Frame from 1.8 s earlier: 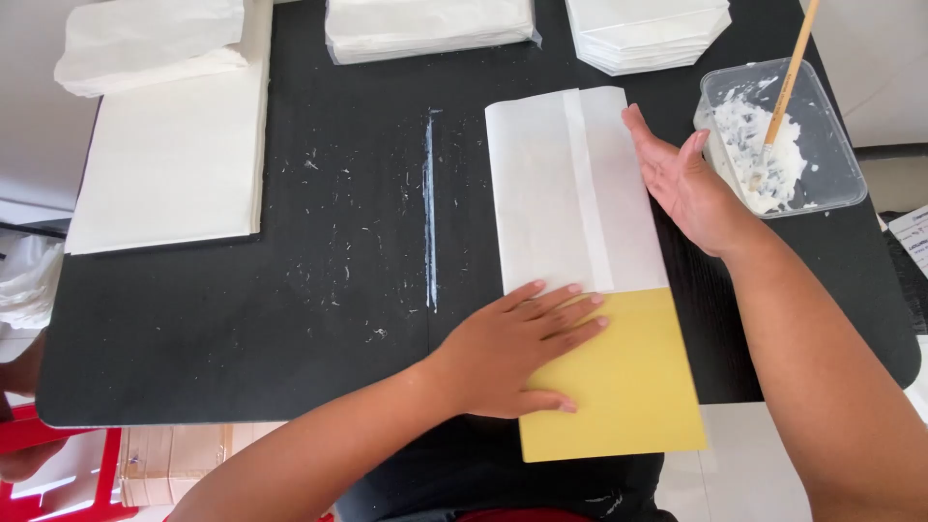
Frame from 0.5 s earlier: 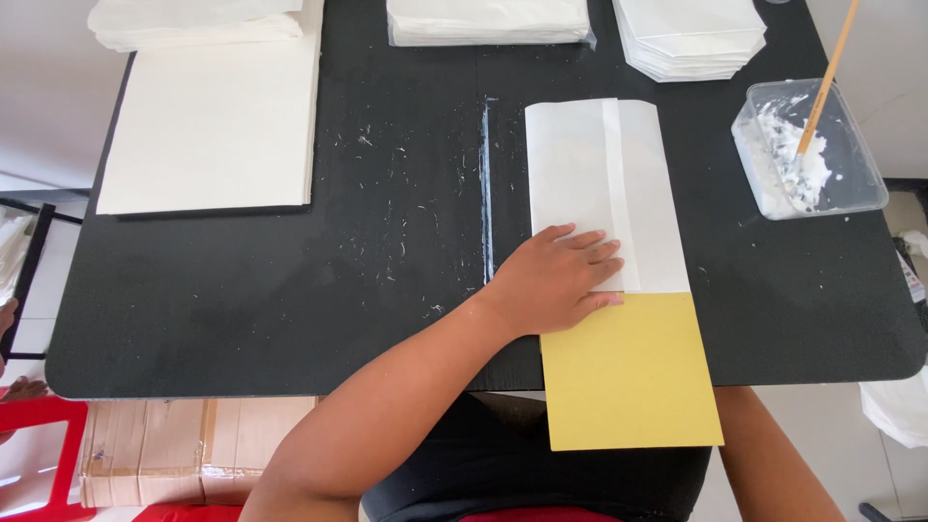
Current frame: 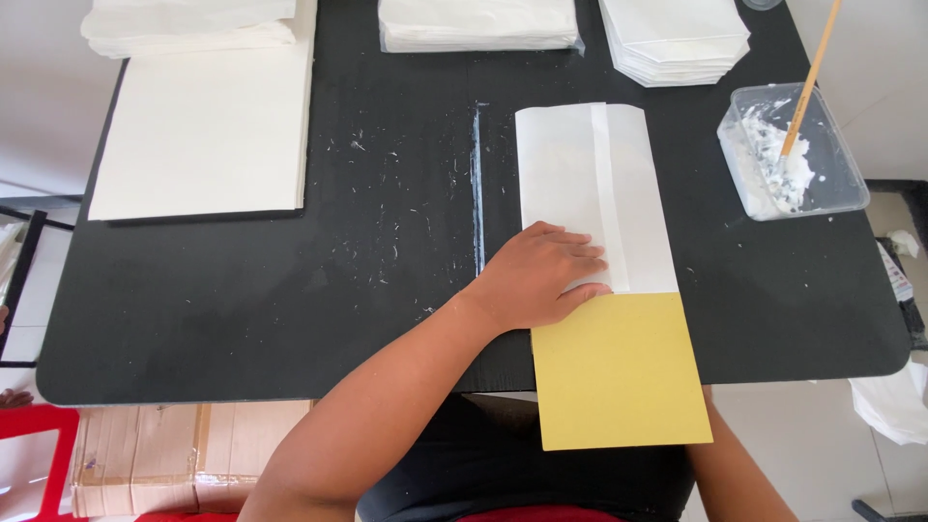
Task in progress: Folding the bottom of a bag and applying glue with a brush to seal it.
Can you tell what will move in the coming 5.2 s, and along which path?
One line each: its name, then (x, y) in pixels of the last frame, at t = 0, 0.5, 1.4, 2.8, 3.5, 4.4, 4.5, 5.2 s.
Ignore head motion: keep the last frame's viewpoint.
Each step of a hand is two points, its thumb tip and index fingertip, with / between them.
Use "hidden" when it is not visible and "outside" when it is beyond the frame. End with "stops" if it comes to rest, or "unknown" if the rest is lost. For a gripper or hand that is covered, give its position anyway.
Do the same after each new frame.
left hand: (606, 289)/(603, 267) (607, 313)/(612, 283) (598, 267)/(603, 226) (620, 309)/(625, 231) (627, 253)/(617, 178) (608, 164)/(601, 114) (614, 170)/(604, 112) (606, 233)/(600, 198)
right hand: (634, 459)/(632, 443) (764, 464)/(744, 489) (635, 222)/(668, 230) (642, 228)/(626, 239) (651, 225)/(636, 244) (649, 220)/(681, 230) (653, 220)/(682, 231) (644, 208)/(637, 207)

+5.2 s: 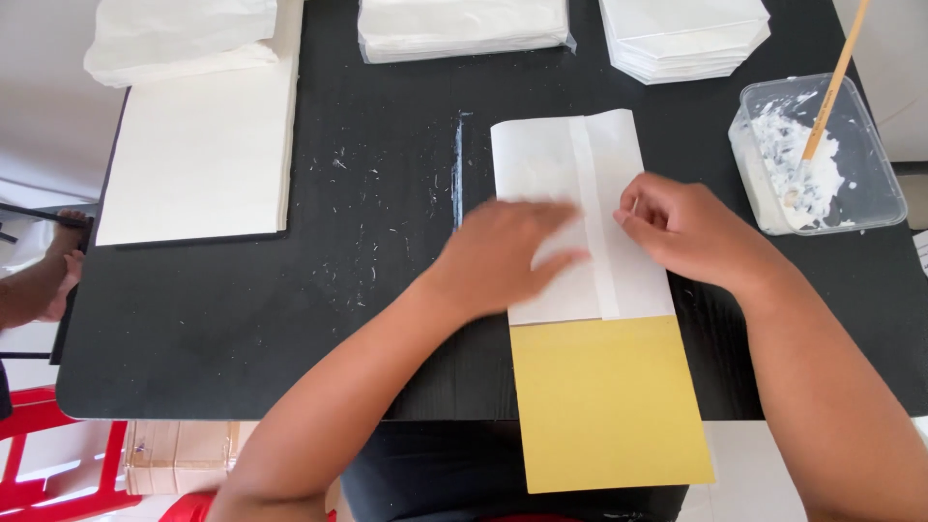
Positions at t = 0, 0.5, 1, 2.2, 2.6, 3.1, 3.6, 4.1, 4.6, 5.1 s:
left hand: (577, 256)/(577, 214) (576, 293)/(586, 232) (540, 219)/(528, 174) (536, 190)/(522, 152) (534, 180)/(530, 147) (546, 161)/(533, 119) (573, 123)/(562, 145) (621, 155)/(585, 118) (605, 178)/(573, 118) (629, 115)/(617, 44)
right hand: (629, 223)/(625, 220) (601, 206)/(580, 174) (595, 200)/(594, 162) (609, 180)/(620, 153) (610, 178)/(626, 151) (610, 176)/(621, 162) (610, 185)/(637, 139) (610, 185)/(642, 138) (611, 186)/(624, 170) (630, 175)/(648, 160)

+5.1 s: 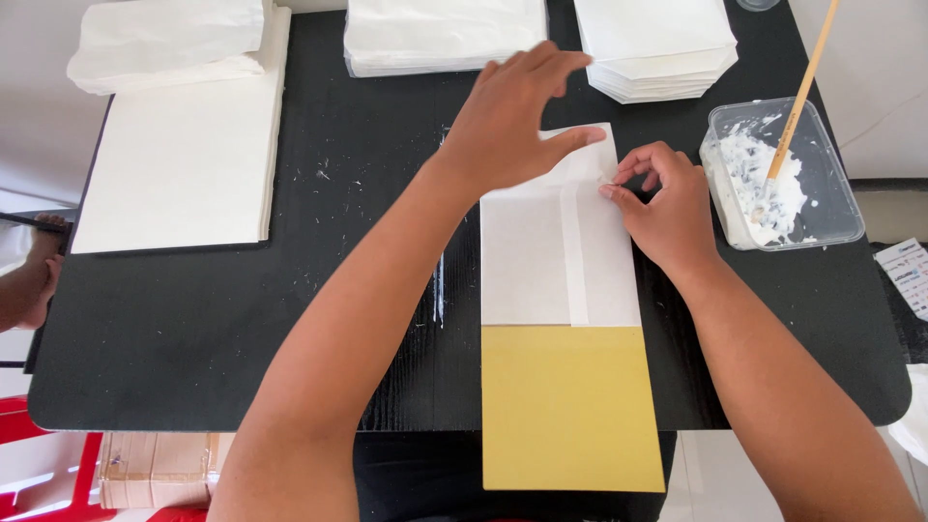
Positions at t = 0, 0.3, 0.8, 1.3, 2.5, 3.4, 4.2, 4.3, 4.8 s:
left hand: (601, 134)/(590, 66) (522, 187)/(520, 166) (520, 191)/(528, 167) (555, 193)/(562, 153) (562, 210)/(570, 187) (515, 216)/(522, 188) (531, 234)/(539, 199) (530, 234)/(540, 198) (536, 252)/(543, 205)
right hand: (605, 189)/(622, 176) (612, 183)/(629, 166) (603, 190)/(606, 182) (604, 192)/(605, 188) (613, 199)/(606, 189) (588, 210)/(574, 179) (568, 233)/(558, 188) (569, 229)/(557, 187) (558, 251)/(552, 200)

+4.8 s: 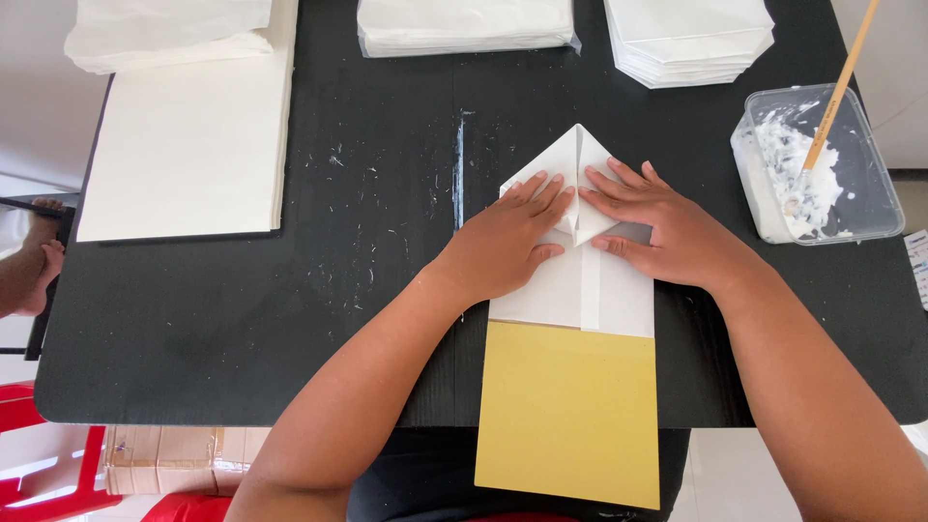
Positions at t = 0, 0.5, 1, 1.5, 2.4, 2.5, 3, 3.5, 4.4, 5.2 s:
white paper bag with yellow card insert: (571, 300) (573, 300) (570, 300) (571, 299) (567, 313) (566, 313) (589, 284) (590, 285) (590, 290) (598, 289)
left hand: (564, 247)/(570, 197) (559, 238)/(570, 194) (560, 244)/(570, 196) (558, 241)/(570, 193) (542, 230)/(566, 192) (543, 228)/(566, 192) (552, 227)/(576, 189) (578, 253)/(583, 209) (569, 261)/(581, 225) (563, 273)/(571, 244)
right hand: (586, 246)/(579, 191) (572, 243)/(576, 221) (570, 238)/(579, 225) (573, 245)/(583, 223) (575, 241)/(578, 243) (572, 244)/(577, 230) (603, 222)/(617, 180) (598, 225)/(590, 198) (600, 244)/(581, 202) (596, 264)/(572, 208)

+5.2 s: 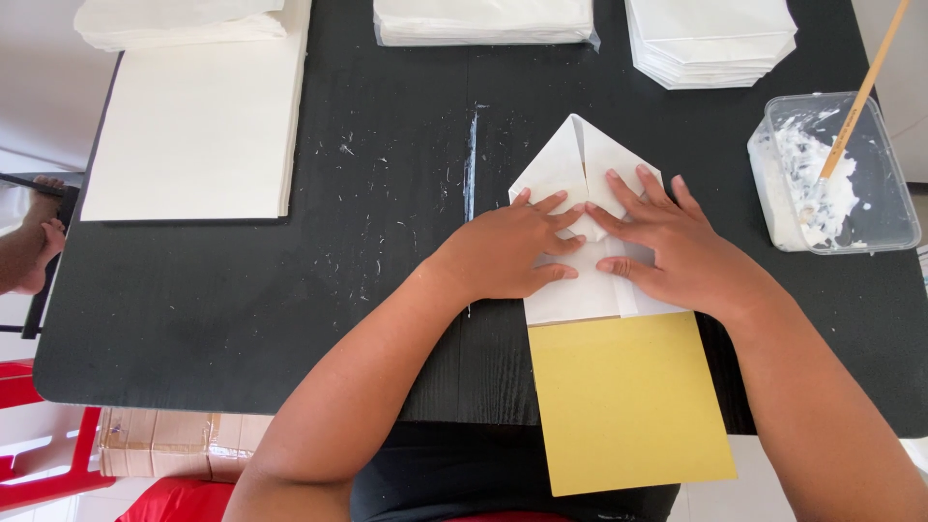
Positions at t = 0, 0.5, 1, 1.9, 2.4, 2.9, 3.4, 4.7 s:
left hand: (573, 273)/(582, 244) (579, 274)/(594, 232) (588, 296)/(597, 227) (593, 230)/(600, 186) (607, 231)/(578, 208) (588, 223)/(579, 232) (579, 223)/(592, 175) (573, 245)/(590, 202)
right hand: (607, 265)/(585, 207) (619, 248)/(607, 194) (620, 254)/(608, 197) (606, 241)/(613, 211) (611, 239)/(608, 210) (612, 243)/(592, 208) (607, 285)/(584, 228) (601, 294)/(582, 240)

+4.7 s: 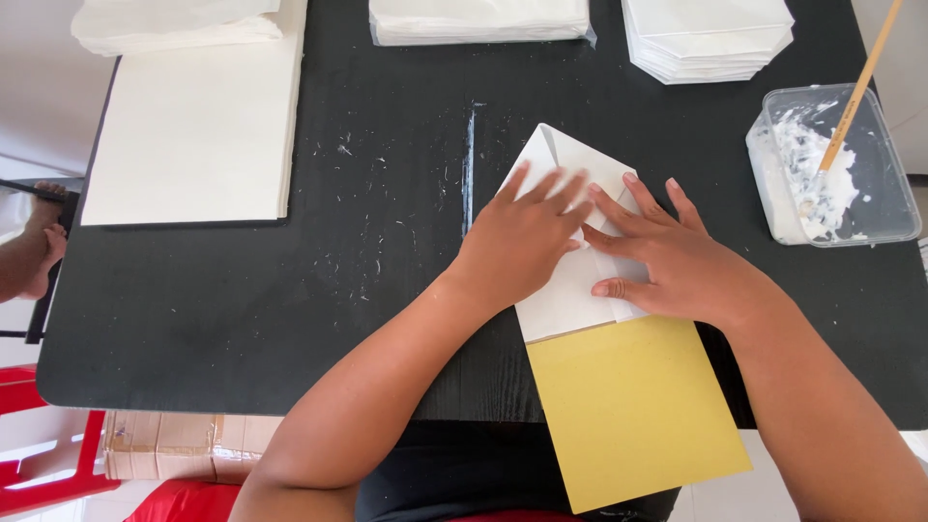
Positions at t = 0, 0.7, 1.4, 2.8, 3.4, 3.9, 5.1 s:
left hand: (571, 241)/(587, 198) (562, 227)/(563, 241) (571, 245)/(581, 239) (574, 242)/(581, 234) (573, 237)/(566, 234) (571, 241)/(576, 233) (580, 236)/(575, 235)
right hand: (599, 290)/(580, 236) (595, 292)/(583, 208) (592, 249)/(592, 241) (594, 245)/(593, 240) (594, 243)/(595, 238) (596, 239)/(597, 234) (603, 253)/(594, 245)

